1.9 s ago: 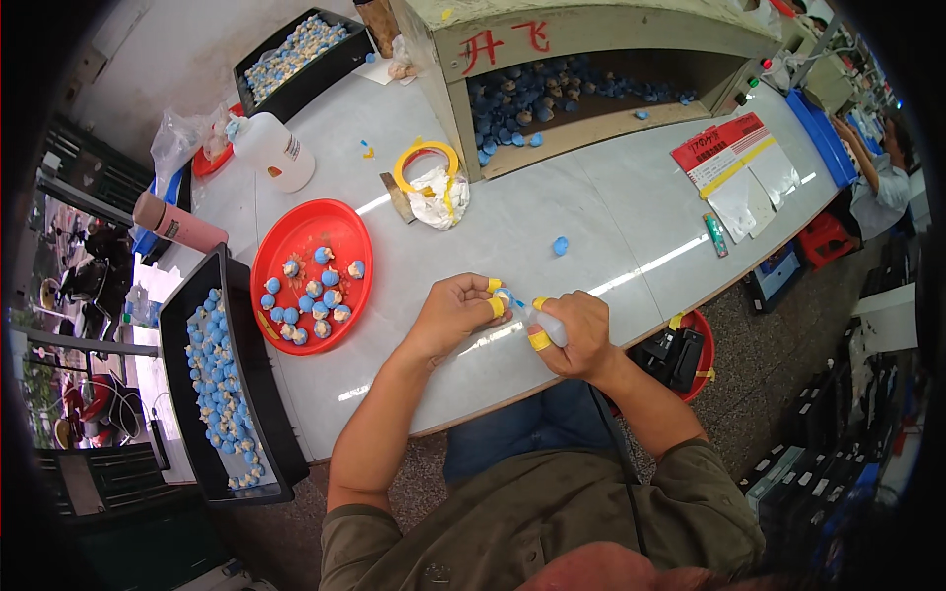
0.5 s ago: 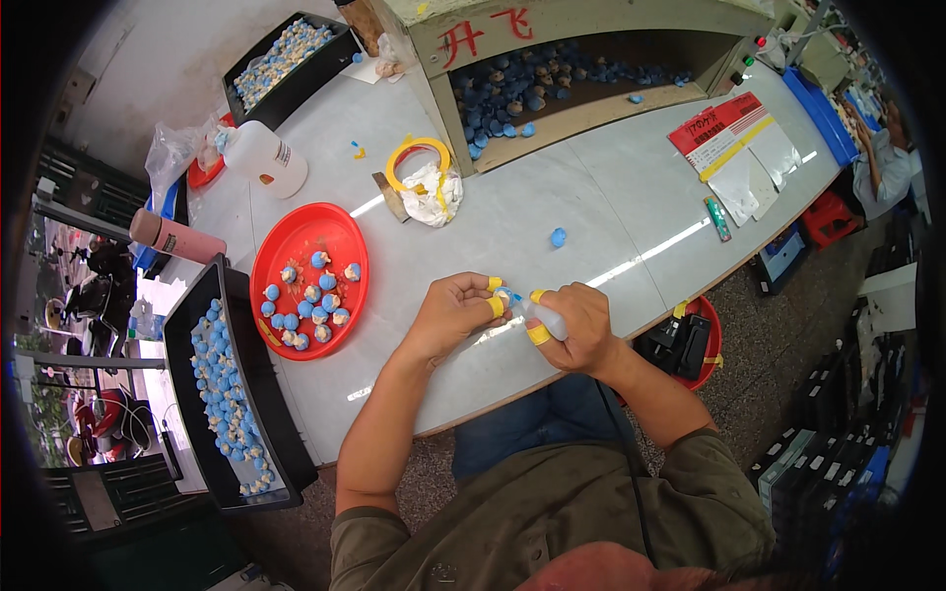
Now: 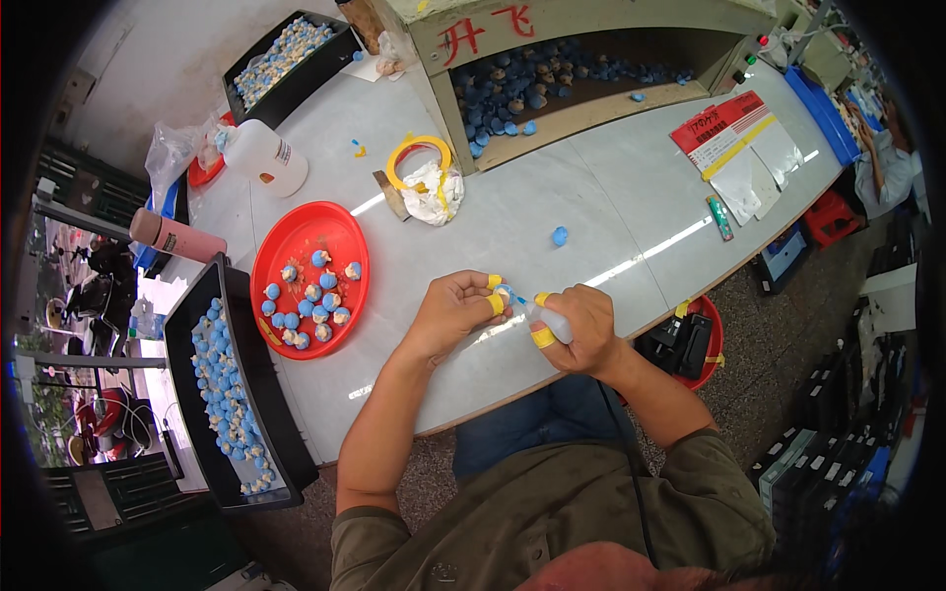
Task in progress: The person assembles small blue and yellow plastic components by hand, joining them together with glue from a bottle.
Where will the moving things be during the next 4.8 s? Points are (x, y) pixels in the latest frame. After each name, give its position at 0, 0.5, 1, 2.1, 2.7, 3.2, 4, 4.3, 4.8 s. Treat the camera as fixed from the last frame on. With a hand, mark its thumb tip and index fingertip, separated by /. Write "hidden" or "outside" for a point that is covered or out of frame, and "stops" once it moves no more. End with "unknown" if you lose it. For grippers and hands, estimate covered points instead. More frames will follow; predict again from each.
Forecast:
small glue bottle with blue nozzle: (553, 322) (570, 307) (562, 309) (577, 294) (692, 205) (680, 208) stops
blue and cream toy head: (503, 294) (498, 289) (501, 286) (491, 279) (488, 273) (480, 266) (471, 247) stops
small blue plastic cap: (559, 235) (559, 235) (559, 235) (559, 235) (559, 235) (556, 238) (484, 229) (473, 246) (482, 238)
left hand: (504, 297)/(505, 285) (501, 295)/(500, 279) (503, 300)/(496, 272) (495, 288)/(493, 265) (491, 277)/(490, 265) (482, 269)/(479, 258) (468, 252)/(466, 241) (470, 252)/(469, 244) (459, 247)/(468, 238)
right hand: (537, 319)/(548, 303) (553, 307)/(565, 288) (546, 309)/(558, 289) (562, 297)/(576, 270) (676, 204)/(691, 193) (579, 251)/(581, 231) (492, 240)/(484, 214) (482, 253)/(477, 230) (494, 242)/(486, 224)

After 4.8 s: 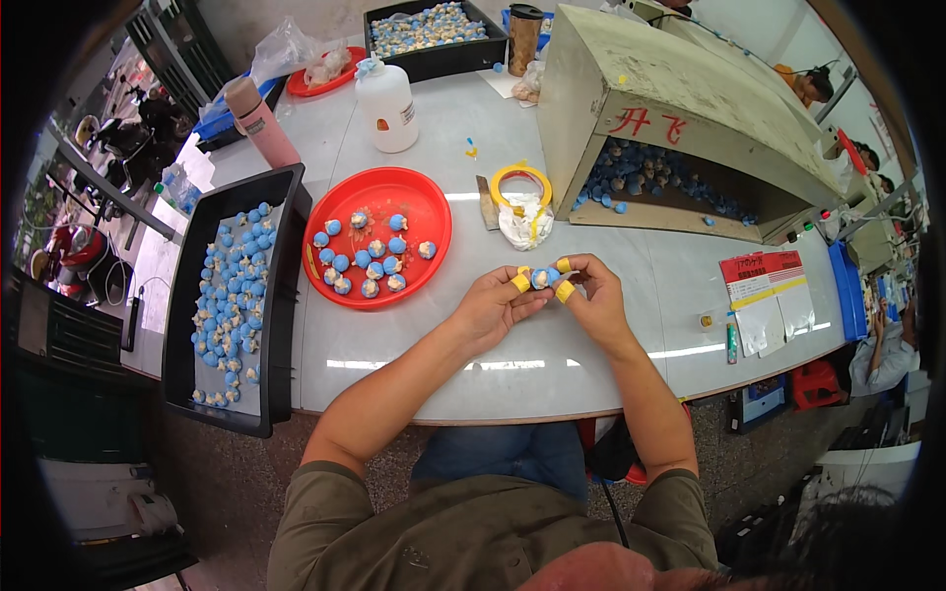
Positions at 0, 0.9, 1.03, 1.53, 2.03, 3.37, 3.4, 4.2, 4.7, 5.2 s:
blue and cream toy head: (540, 279) (541, 284) (541, 285) (546, 287) (538, 299) (542, 304) (542, 303) (539, 282) (540, 289) (537, 294)
small blue plastic cap: (553, 275) (547, 282) (547, 283) (547, 285) hidden hidden hidden (538, 280) (538, 286) (536, 292)
left hand: (527, 274)/(535, 270) (535, 282)/(539, 274) (536, 282)/(538, 275) (533, 277)/(540, 277) (532, 279)/(532, 294) unknown
right hand: (559, 283)/(560, 266) (563, 292)/(562, 272) (562, 292)/(562, 273) (551, 288)/(555, 281) (537, 282)/(538, 297) (551, 284)/(550, 298) (550, 283)/(550, 298) (549, 279)/(545, 276) (548, 290)/(542, 280) (547, 298)/(543, 289)

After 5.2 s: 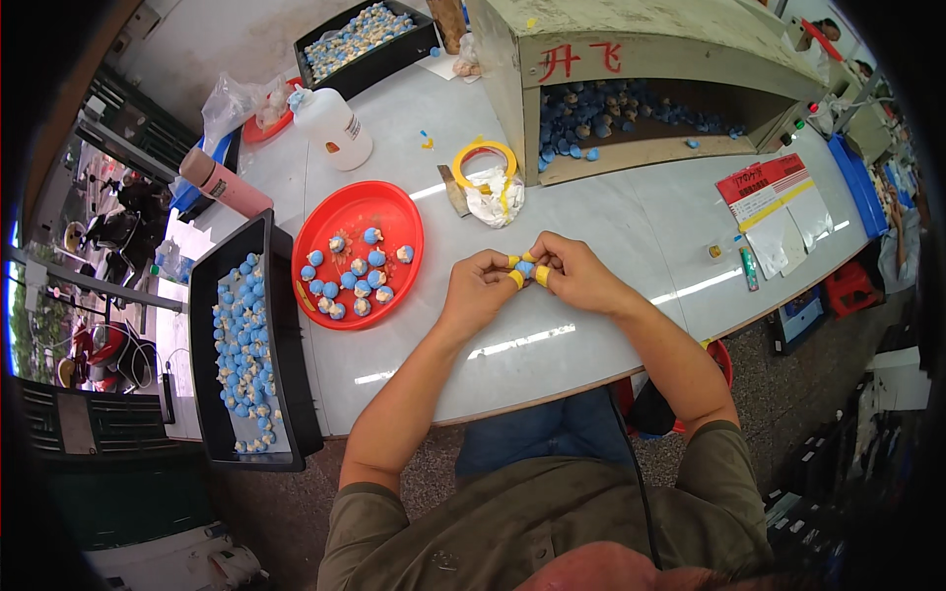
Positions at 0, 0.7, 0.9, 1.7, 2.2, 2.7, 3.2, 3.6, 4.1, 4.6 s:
blue and cream toy head: (525, 270) (524, 268) (524, 271) (520, 268) (523, 264) (492, 252) (408, 244) (350, 240) stops
left hand: (521, 275)/(519, 266) (518, 270)/(519, 262) (519, 274)/(520, 265) (513, 267)/(514, 258) (511, 254)/(515, 249) (514, 249)/(505, 239) (382, 242)/(372, 227) (494, 248)/(474, 220) (513, 265)/(500, 240) (528, 268)/(506, 240)
right hand: (539, 271)/(532, 263) (537, 268)/(532, 260) (536, 269)/(532, 262) (530, 267)/(526, 259) (531, 261)/(524, 255) (548, 241)/(539, 230) (557, 213)/(550, 202) (570, 185)/(570, 170) (587, 147)/(584, 126) (527, 251)/(527, 241)

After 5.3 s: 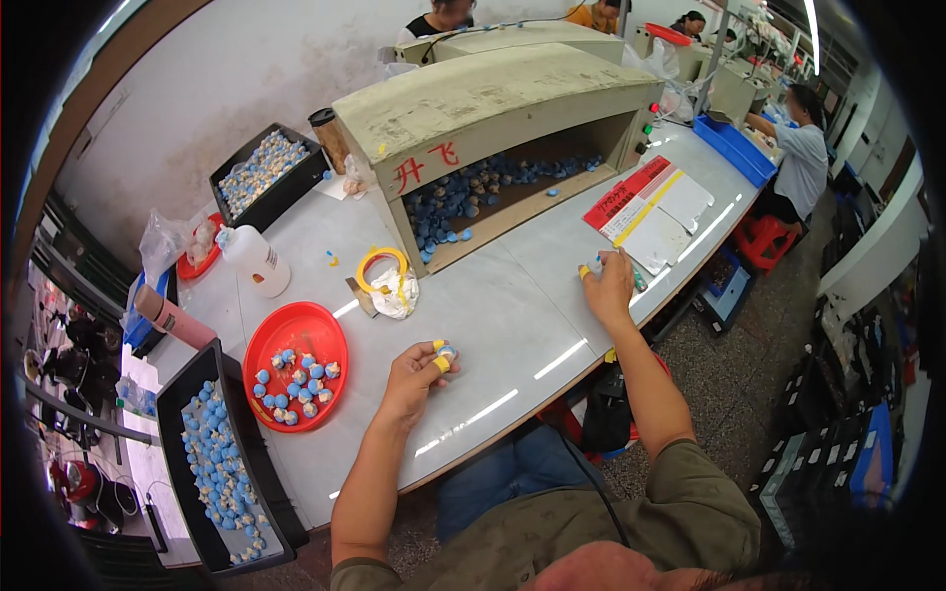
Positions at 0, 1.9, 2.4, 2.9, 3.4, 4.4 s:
small glue bottle with blue nozzle: (596, 269) (499, 389) (497, 383) (500, 383) (497, 383) (520, 359)
blue and cream toy head: (446, 353) (461, 369) (461, 374) (460, 374) (460, 374) (453, 361)
left hand: (449, 359)/(447, 346) (459, 367)/(462, 363) (461, 373)/(465, 367) (459, 372)/(463, 366) (460, 373)/(464, 367) (455, 366)/(452, 352)
right hand: (585, 269)/(604, 254) (490, 387)/(492, 372) (486, 384)/(489, 369) (488, 384)/(493, 368) (488, 385)/(491, 368) (508, 361)/(513, 345)

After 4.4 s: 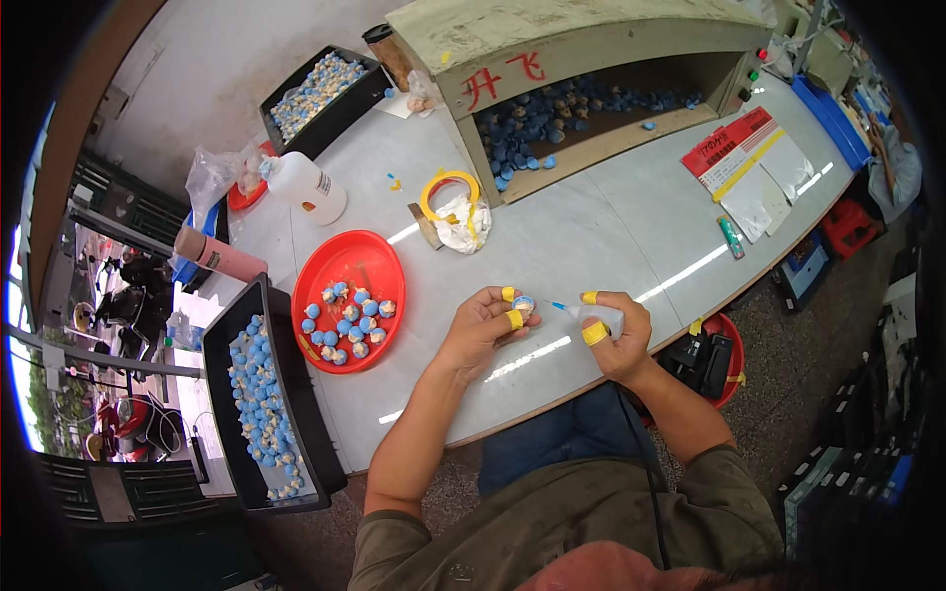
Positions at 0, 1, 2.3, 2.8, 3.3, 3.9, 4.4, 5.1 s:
small glue bottle with blue nozzle: (600, 319) (585, 321) (679, 254) (710, 232) (695, 235) stops
blue and cream toy head: (523, 306) (528, 309) (528, 306) (532, 302) (504, 286) (489, 272) (491, 274) (499, 269)
left hand: (525, 313)/(523, 295) (534, 321)/(524, 295) (534, 319)/(524, 293) (530, 306)/(534, 294) (508, 290)/(505, 280) (494, 274)/(488, 267) (492, 275)/(486, 270) (484, 270)/(492, 266)
right hand: (586, 319)/(594, 301) (570, 319)/(576, 303) (665, 258)/(676, 241) (699, 232)/(716, 224) (583, 187)/(577, 172) (510, 273)/(506, 264) (513, 271)/(503, 259) (515, 265)/(506, 250)

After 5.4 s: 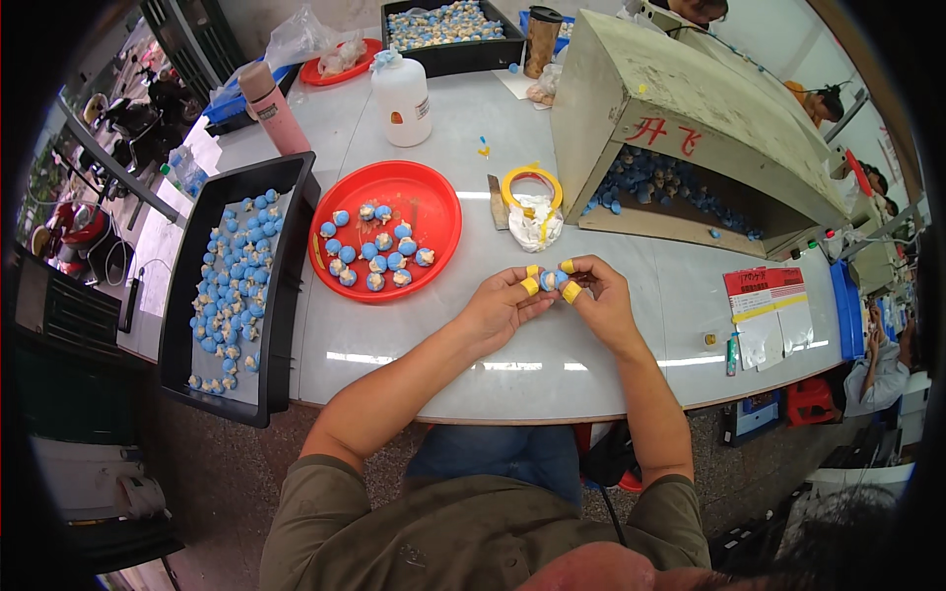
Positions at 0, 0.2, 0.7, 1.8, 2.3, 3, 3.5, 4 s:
blue and cream toy head: (548, 281) (550, 283) (550, 285) (544, 299) (547, 306) (546, 306) (542, 302) (534, 299)
left hand: (538, 278)/(544, 272) (541, 284)/(547, 275) (543, 285)/(547, 276) (539, 277)/(539, 295) (546, 283)/(541, 296) (545, 284)/(540, 298) (541, 281)/(537, 295) (532, 278)/(532, 292)
right hand: (565, 285)/(565, 267) (564, 287)/(566, 270) (565, 291)/(565, 275) (547, 279)/(548, 299) (554, 282)/(555, 301) (553, 282)/(554, 303) (553, 278)/(551, 299) (548, 276)/(547, 294)

